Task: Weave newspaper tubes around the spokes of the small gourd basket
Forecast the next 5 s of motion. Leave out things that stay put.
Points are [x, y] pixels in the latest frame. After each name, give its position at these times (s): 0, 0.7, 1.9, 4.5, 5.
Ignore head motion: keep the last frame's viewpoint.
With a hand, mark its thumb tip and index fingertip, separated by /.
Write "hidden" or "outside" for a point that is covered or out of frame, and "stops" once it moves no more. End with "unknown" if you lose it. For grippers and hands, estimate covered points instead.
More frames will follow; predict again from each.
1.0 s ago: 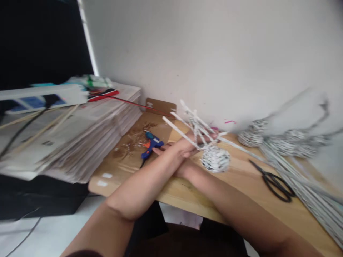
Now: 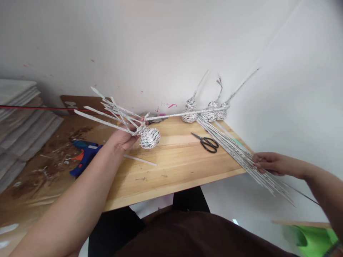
small woven newspaper gourd basket with open spokes: [147, 136] [144, 130] [51, 192] [82, 180] [80, 195]
blue hot glue gun: [86, 153] [86, 153] [90, 152] [93, 148] [91, 147]
single rolled newspaper tube: hidden [193, 133] [186, 127] stops
left hand: [145, 120]/[141, 120] [137, 113]/[135, 112] [17, 169]/[17, 170] [58, 164]/[63, 167] [57, 180]/[62, 177]

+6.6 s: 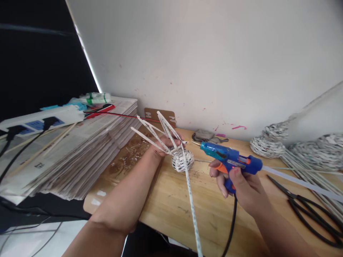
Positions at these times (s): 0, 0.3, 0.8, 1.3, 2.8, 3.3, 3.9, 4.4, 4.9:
blue hot glue gun: [233, 161] [233, 157] [230, 158] [232, 160] [233, 159] [233, 158] [232, 157] [239, 150] [239, 150]
left hand: [180, 143]/[180, 142] [182, 143]/[182, 141] [184, 143]/[183, 142] [184, 143]/[184, 142] [185, 144]/[185, 141] [185, 143]/[185, 141] [186, 143]/[186, 140] [188, 144]/[187, 141] [191, 147]/[188, 144]
right hand: [231, 168]/[214, 165] [236, 161]/[215, 166] [232, 160]/[213, 166] [230, 167]/[218, 170] [231, 165]/[223, 177] [231, 163]/[223, 176] [234, 160]/[218, 165] [249, 149]/[223, 159] [236, 151]/[223, 156]

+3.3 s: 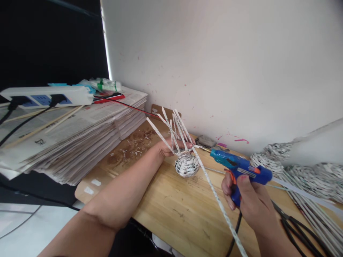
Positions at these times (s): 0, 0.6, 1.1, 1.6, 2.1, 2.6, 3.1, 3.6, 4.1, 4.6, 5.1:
small woven newspaper gourd basket with open spokes: [186, 161] [186, 161] [187, 161] [189, 163] [203, 175] [202, 176] [201, 176] [202, 173] [201, 162] [197, 154] [199, 154]
blue hot glue gun: [241, 170] [241, 168] [247, 163] [247, 162] [239, 165] [238, 165] [237, 166] [243, 166] [250, 165] [250, 164] [243, 165]
left hand: [192, 146]/[191, 144] [194, 146]/[192, 144] [196, 147]/[193, 145] [197, 152]/[194, 148] [217, 171]/[211, 165] [218, 169]/[210, 164] [217, 169]/[214, 167] [215, 165]/[208, 160] [210, 153]/[208, 153] [204, 143]/[203, 143] [199, 136]/[195, 138]
right hand: [239, 174]/[228, 186] [243, 172]/[224, 174] [258, 163]/[230, 169] [244, 163]/[228, 166] [217, 168]/[218, 167] [212, 169]/[216, 172] [212, 169]/[217, 172] [225, 165]/[226, 167] [233, 162]/[232, 166] [233, 162]/[231, 165] [224, 164]/[227, 163]

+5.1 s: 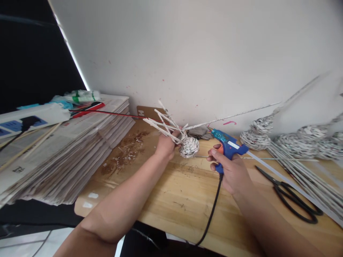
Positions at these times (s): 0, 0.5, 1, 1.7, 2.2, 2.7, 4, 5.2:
small woven newspaper gourd basket with open spokes: [188, 145] [199, 149] [200, 150] [198, 152] [187, 150] [186, 154] [186, 143] [187, 158]
blue hot glue gun: [228, 146] [225, 150] [228, 148] [225, 148] [224, 147] [218, 150] [242, 146] [237, 161]
left hand: [184, 128]/[182, 131] [193, 132]/[190, 135] [195, 135]/[193, 138] [197, 140]/[195, 141] [188, 136]/[186, 138] [187, 141]/[186, 142] [187, 134]/[189, 132] [187, 136]/[187, 139]
right hand: [211, 149]/[215, 148] [214, 147]/[211, 149] [211, 148]/[212, 150] [207, 150]/[210, 151] [211, 148]/[213, 147] [205, 151]/[207, 153] [224, 145]/[218, 152] [226, 166]/[219, 166]

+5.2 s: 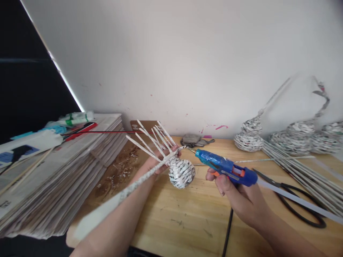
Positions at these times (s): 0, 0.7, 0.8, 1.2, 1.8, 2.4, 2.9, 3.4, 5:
small woven newspaper gourd basket with open spokes: [180, 170] [180, 173] [180, 173] [180, 173] [179, 174] [178, 175] [174, 175] stops
blue hot glue gun: [226, 168] [222, 167] [222, 167] [224, 168] [223, 169] [218, 170] [213, 170] [213, 171] [208, 178]
left hand: [177, 147]/[178, 149] [178, 150]/[178, 151] [179, 150]/[178, 151] [177, 150]/[178, 152] [180, 152]/[178, 151] [179, 151]/[177, 152] [178, 155]/[177, 155] [179, 156]/[178, 156] [178, 150]/[178, 152]
right hand: [216, 175]/[210, 175] [214, 174]/[207, 173] [213, 175]/[208, 174] [215, 175]/[210, 174] [214, 178]/[211, 177] [212, 180]/[209, 179] [211, 180]/[206, 179] [210, 180]/[213, 186] [209, 184]/[208, 181]

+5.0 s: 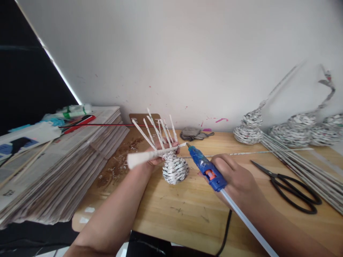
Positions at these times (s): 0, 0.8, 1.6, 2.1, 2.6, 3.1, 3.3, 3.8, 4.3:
blue hot glue gun: [206, 168] [228, 158] [221, 160] [223, 159] [223, 160] [217, 162] [213, 164] [207, 165] [222, 144]
right hand: [207, 174]/[207, 172] [217, 164]/[213, 164] [214, 168]/[209, 171] [214, 167]/[214, 174] [215, 169]/[218, 178] [210, 169]/[219, 181] [207, 171]/[215, 178] [207, 166]/[212, 170] [219, 148]/[213, 152]

